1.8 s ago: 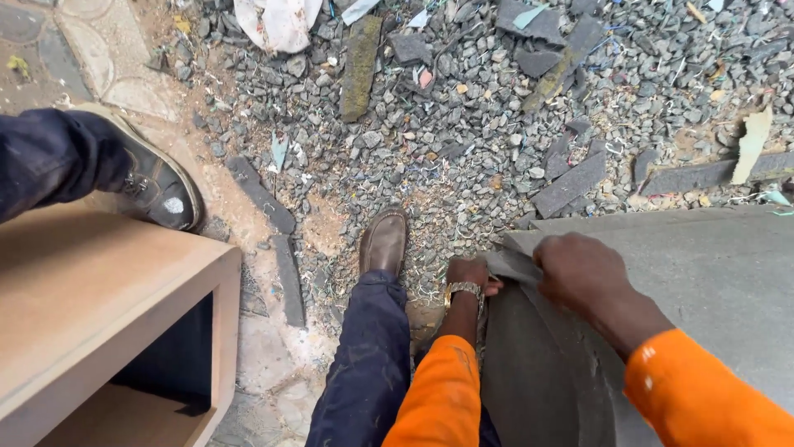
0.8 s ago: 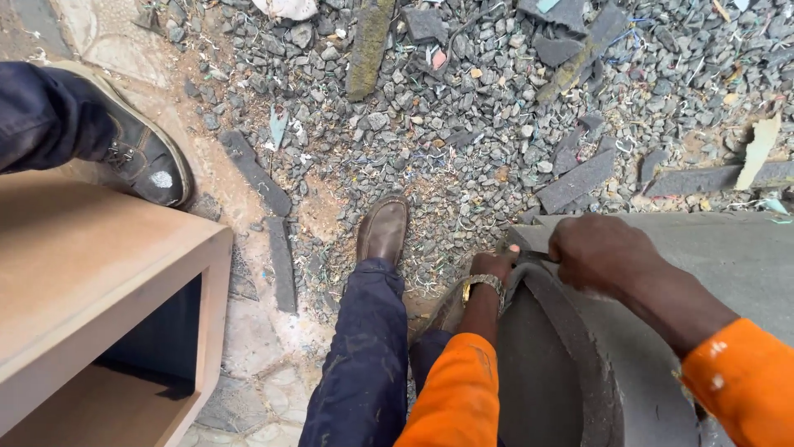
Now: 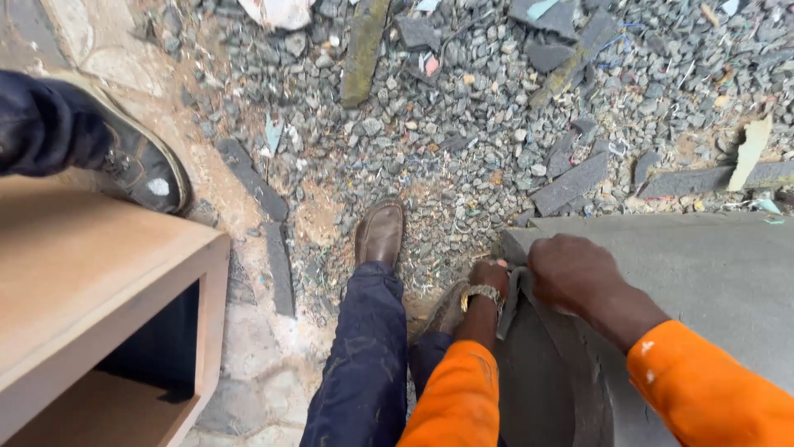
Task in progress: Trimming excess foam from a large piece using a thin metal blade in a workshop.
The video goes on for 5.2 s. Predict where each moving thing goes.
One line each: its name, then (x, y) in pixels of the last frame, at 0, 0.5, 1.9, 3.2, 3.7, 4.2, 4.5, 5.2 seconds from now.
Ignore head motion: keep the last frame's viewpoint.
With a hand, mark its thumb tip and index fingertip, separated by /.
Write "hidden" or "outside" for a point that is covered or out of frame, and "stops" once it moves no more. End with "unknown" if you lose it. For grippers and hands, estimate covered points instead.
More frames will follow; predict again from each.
thin metal blade: hidden hidden (659, 389) (618, 408) (609, 413) (586, 394) outside (579, 418)
thick grey foam strip: (511, 298) (503, 263) (356, 162) stops
left hand: (501, 276)/(502, 277) (524, 254)/(480, 243) (416, 279)/(418, 250) (610, 446)/(576, 433) (570, 417)/(561, 423) (563, 413)/(552, 426) (550, 409)/(547, 422) (533, 399)/(525, 413)
right hand: (553, 279)/(554, 285) (598, 322)/(565, 317) outside outside outside outside outside outside

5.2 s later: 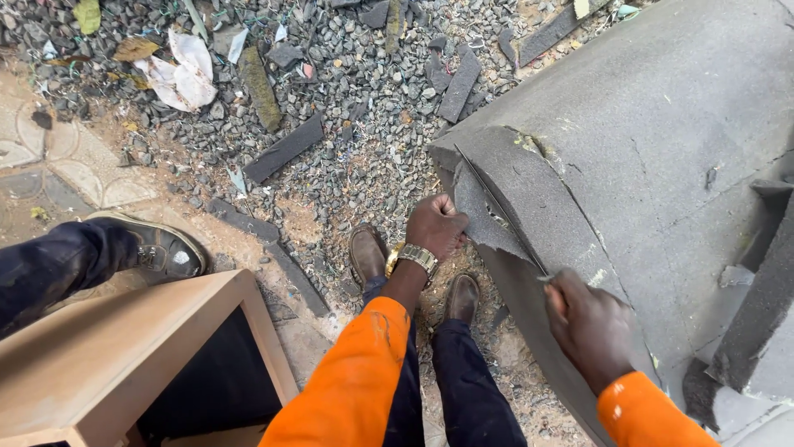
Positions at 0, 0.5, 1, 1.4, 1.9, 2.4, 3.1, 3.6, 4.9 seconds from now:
thin metal blade: (502, 211) (534, 254) (580, 341) (481, 172) (526, 234) (509, 217) (493, 189) (510, 238) (578, 325)
ragged grey foam strip: (484, 217) (477, 220) (448, 214) (469, 199) (470, 214) (466, 210) (341, 164) (258, 134) (258, 134)
left hand: (464, 219)/(450, 222) (448, 222)/(439, 223) (438, 214)/(431, 205) (461, 167)/(460, 177) (466, 182)/(450, 181) (451, 189)/(446, 204) (381, 206)/(341, 173) (422, 174)/(427, 169) (536, 290)/(549, 296)
right hand: (558, 294)/(559, 306) (579, 335)/(587, 336) (612, 387)/(624, 396) (529, 233)/(539, 242) (553, 281)/(572, 289) (545, 267)/(562, 274) (525, 207)/(537, 221) (573, 270)/(556, 249) (602, 356)/(614, 369)

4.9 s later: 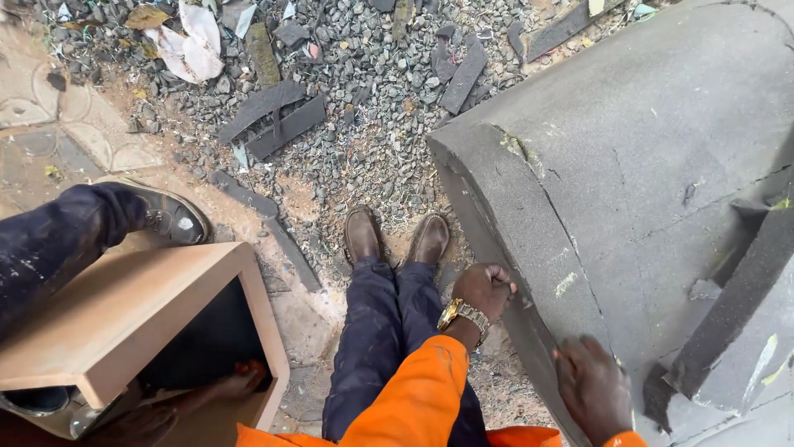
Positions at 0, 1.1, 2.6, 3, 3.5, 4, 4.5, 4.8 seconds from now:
thin metal blade: (540, 320) (522, 296) (561, 384) (577, 313) (587, 276) (630, 177) (655, 427) outside
small grey foam sliver: (517, 293) (521, 298) (486, 290) hidden hidden hidden hidden hidden
left hand: (505, 284)/(515, 290) (511, 285)/(514, 290) (465, 279)/(466, 285) (433, 160)/(445, 116) (555, 212)/(526, 122) (598, 217)/(610, 130) (558, 292)/(650, 281) (600, 418)/(666, 435)
right hand: (557, 351)/(567, 364) (571, 389)/(579, 396) outside (568, 395)/(569, 402) (556, 366)/(550, 378) (563, 246)/(555, 255) (582, 401)/(576, 402) outside

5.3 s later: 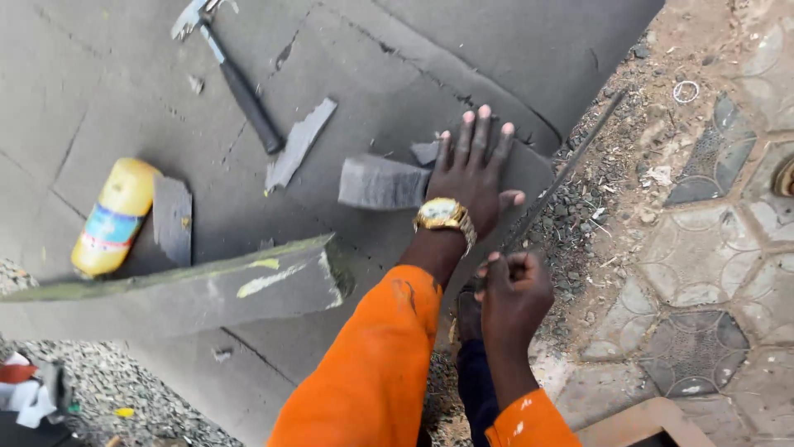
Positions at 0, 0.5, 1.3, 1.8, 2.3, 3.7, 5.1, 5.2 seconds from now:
thin metal blade: (564, 174) (551, 164) (529, 203) (487, 247) (464, 268) (474, 278) (486, 260) (486, 264)
short grey foam offcut: hidden hidden hidden (538, 175) hidden (564, 258) (572, 121) (572, 121)
left hand: (519, 198)/(511, 129) (527, 177)/(518, 123) (523, 184)/(518, 129) (534, 181)/(560, 154) (569, 176)/(565, 164) (642, 214)/(632, 214) (547, 177)/(539, 176) (548, 181)/(538, 178)
right hand: (496, 257)/(496, 261) (485, 243)/(485, 259) (489, 238)/(483, 264) (459, 273)/(445, 301) (436, 294)/(430, 329) (441, 297)/(434, 329) (456, 295)/(457, 328) (460, 296)/(453, 332)

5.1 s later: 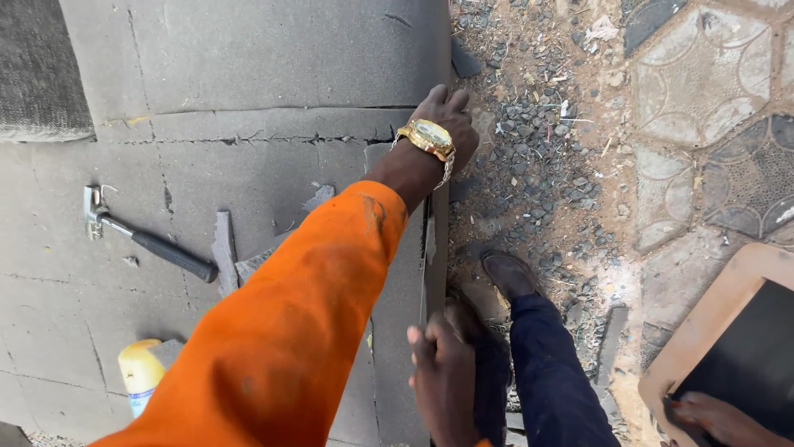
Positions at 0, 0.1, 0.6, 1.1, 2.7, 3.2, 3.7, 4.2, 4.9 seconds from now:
thin metal blade: (424, 276) (425, 281) (418, 271) (424, 260) hidden hidden (434, 322) (425, 380) (422, 384)
thin grey foam strip: hidden hidden hidden hidden (440, 283) (449, 299) (590, 206) (509, 169) (509, 169)
left hand: (452, 147)/(447, 148) (454, 151)/(447, 151) (490, 153)/(504, 136) (464, 171)/(464, 167) (529, 297)/(531, 284) (554, 310)/(552, 300) (566, 293)/(595, 268) (464, 289)/(456, 277) (465, 296)/(455, 289)

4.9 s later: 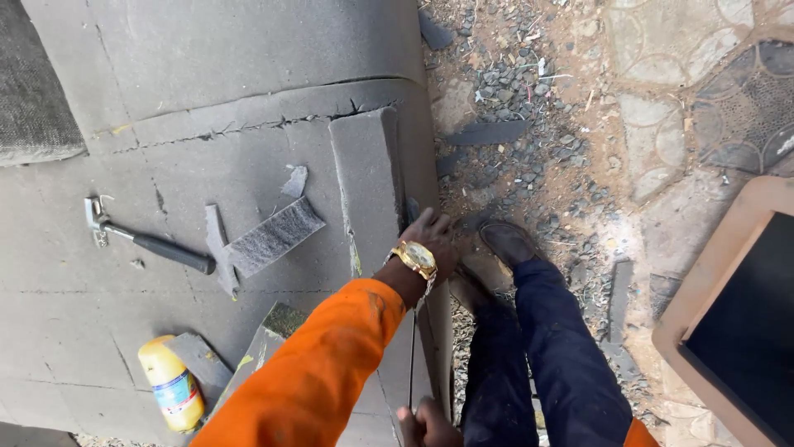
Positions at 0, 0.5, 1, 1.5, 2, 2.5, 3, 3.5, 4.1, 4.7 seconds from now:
thin metal blade: (413, 348) (431, 344) (478, 344) (435, 257) (459, 218) (393, 341) outside outside outside outside
small grey foam scrap: (413, 211) (417, 228) (398, 261) (421, 321) (421, 315) outside (468, 420) hidden hidden hidden
left hand: (449, 262)/(440, 257) (460, 266)/(457, 267) (384, 269)/(376, 295) (420, 331)/(415, 335) (422, 324)/(440, 321) outside (460, 437)/(469, 413) outside/(470, 435) (497, 432)/(490, 432) (465, 328)/(463, 330)
right hand: (403, 409)/(428, 434) (481, 239)/(484, 230) (453, 383)/(460, 391) (422, 325)/(421, 313) (445, 310)/(444, 306) (468, 376)/(468, 371) outside/(462, 443) outside outside outside/(444, 443)

